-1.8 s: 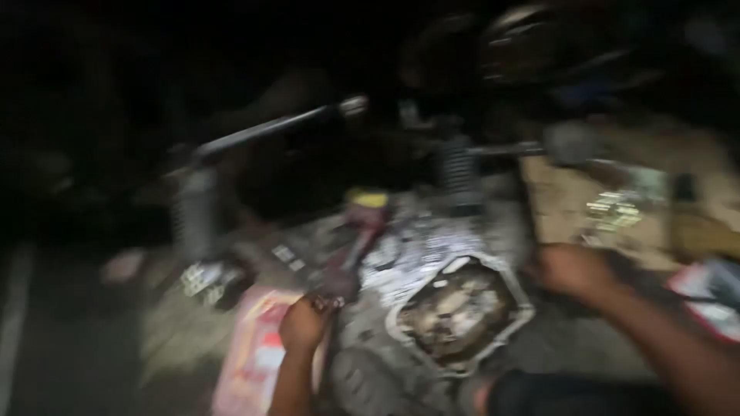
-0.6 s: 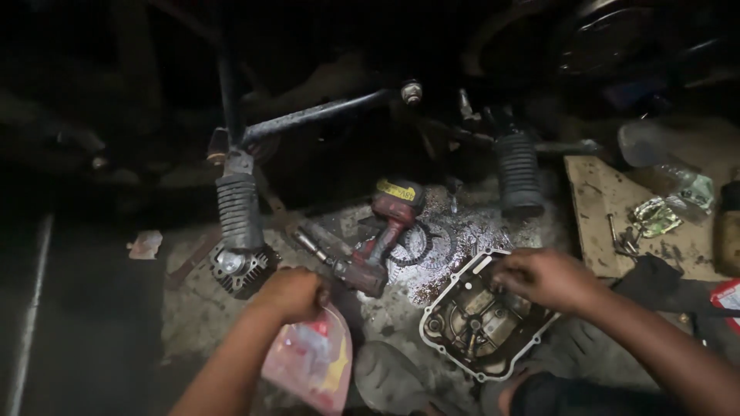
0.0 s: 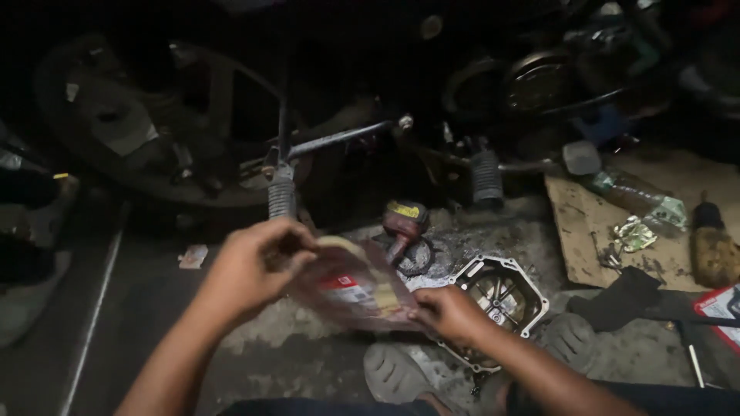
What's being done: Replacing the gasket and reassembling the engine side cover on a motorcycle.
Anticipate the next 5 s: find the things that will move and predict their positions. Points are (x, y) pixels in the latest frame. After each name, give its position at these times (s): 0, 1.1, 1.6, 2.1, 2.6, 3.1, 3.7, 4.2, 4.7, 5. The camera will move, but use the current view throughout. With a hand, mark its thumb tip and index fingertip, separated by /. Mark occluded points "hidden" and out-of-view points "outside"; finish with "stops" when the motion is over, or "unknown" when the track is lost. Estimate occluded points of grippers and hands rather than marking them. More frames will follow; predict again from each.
pink plastic parts packet: (350, 287) (400, 310) stops
green gasket: (349, 281) (546, 194) (576, 176) (526, 232) (557, 125) (544, 102) (529, 108) (517, 114) stops
left hand: (314, 264)/(310, 246) (548, 178)/(577, 112) (582, 194)/(591, 202) (525, 174)/(551, 195) (489, 134)/(489, 129) (487, 109)/(478, 104) (454, 129)/(434, 136) (465, 147)/(455, 129) (459, 149)/(451, 134) (458, 157)/(452, 116)
right hand: (411, 316)/(413, 308) (594, 187)/(584, 168) (572, 358)/(586, 277) (619, 218)/(598, 196) (645, 102)/(636, 91) (630, 66)/(626, 55) (600, 80)/(610, 70) (586, 89)/(592, 80) (596, 98)/(611, 99) (592, 94)/(602, 88)

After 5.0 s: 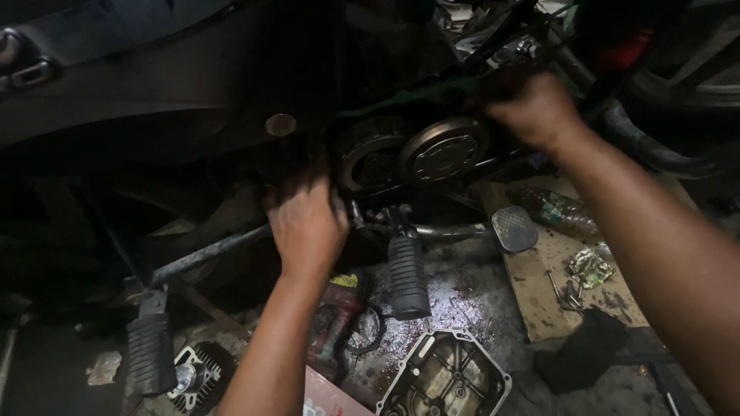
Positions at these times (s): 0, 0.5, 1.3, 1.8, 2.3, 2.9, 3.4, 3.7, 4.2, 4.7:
green gasket: (409, 139) (406, 135) (397, 137) (394, 134) (398, 130) (387, 132) (343, 129) stops
silver engine side cover: (445, 382) (445, 382) (445, 382) (445, 382) (445, 382) (445, 382) (445, 382) (445, 382) (406, 402) outside
left hand: (336, 209)/(317, 160) (336, 195)/(311, 150) (329, 195)/(311, 149) (332, 204)/(309, 150) (339, 209)/(303, 157) (329, 211)/(309, 185) (299, 253)/(276, 203) (297, 370)/(273, 335) outside/(350, 412) outside/(348, 398)
right hand: (490, 112)/(501, 102) (487, 105)/(499, 98) (475, 107)/(476, 88) (477, 103)/(475, 83) (476, 103)/(478, 75) (475, 110)/(475, 85) (479, 116)/(496, 100) (499, 130)/(511, 109) (470, 202)/(472, 198) (603, 364)/(542, 278)

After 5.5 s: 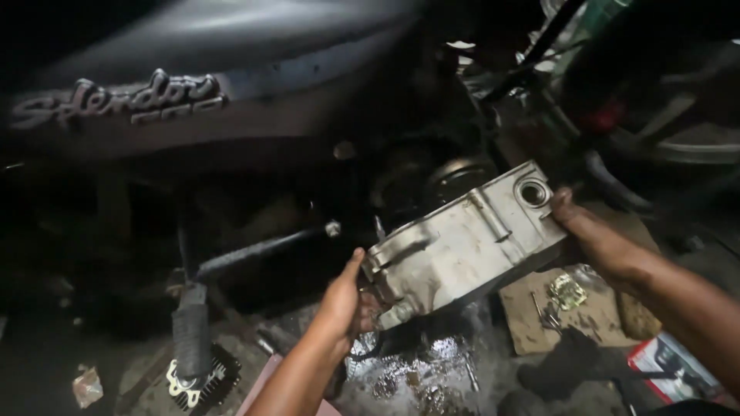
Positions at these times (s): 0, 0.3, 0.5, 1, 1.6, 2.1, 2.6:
silver engine side cover: (465, 245) (459, 222) (450, 225) (453, 219) (452, 213) (444, 200) (442, 202)
left hand: (357, 247)/(383, 273) (356, 243)/(389, 275) (350, 240)/(389, 269) (351, 237)/(391, 272) (354, 234)/(399, 266) (365, 234)/(389, 248) (369, 229)/(386, 234)
right hand: (564, 201)/(543, 207) (543, 168)/(520, 215) (533, 168)/(514, 209) (544, 154)/(513, 186) (528, 157)/(505, 197) (521, 164)/(502, 185) (516, 168)/(499, 184)

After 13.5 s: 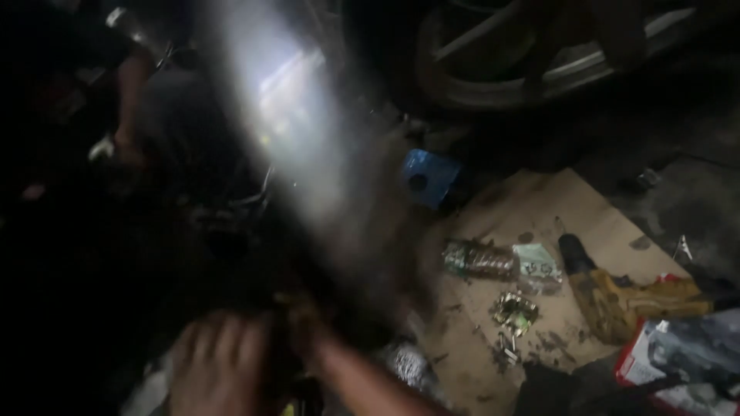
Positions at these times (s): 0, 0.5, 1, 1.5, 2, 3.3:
silver engine side cover: hidden (279, 344) (296, 351) (304, 343) (282, 340) (305, 321)
right hand: (288, 289)/(282, 292) (342, 280)/(319, 280) (368, 288)/(347, 293) (368, 282)/(349, 282) (368, 280)/(354, 275) (385, 212)/(382, 217)

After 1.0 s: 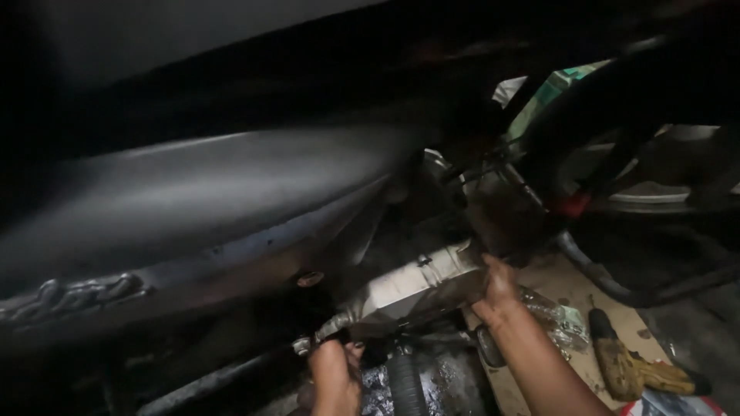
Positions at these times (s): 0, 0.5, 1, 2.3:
silver engine side cover: (412, 289) (423, 283) (411, 274) (414, 272)
left hand: (336, 328)/(341, 321) (345, 328)/(346, 321) (338, 306)/(341, 297) (339, 302)/(347, 298)
right hand: (484, 253)/(459, 257) (489, 247)/(468, 247) (487, 247)/(471, 244) (485, 213)/(474, 219)

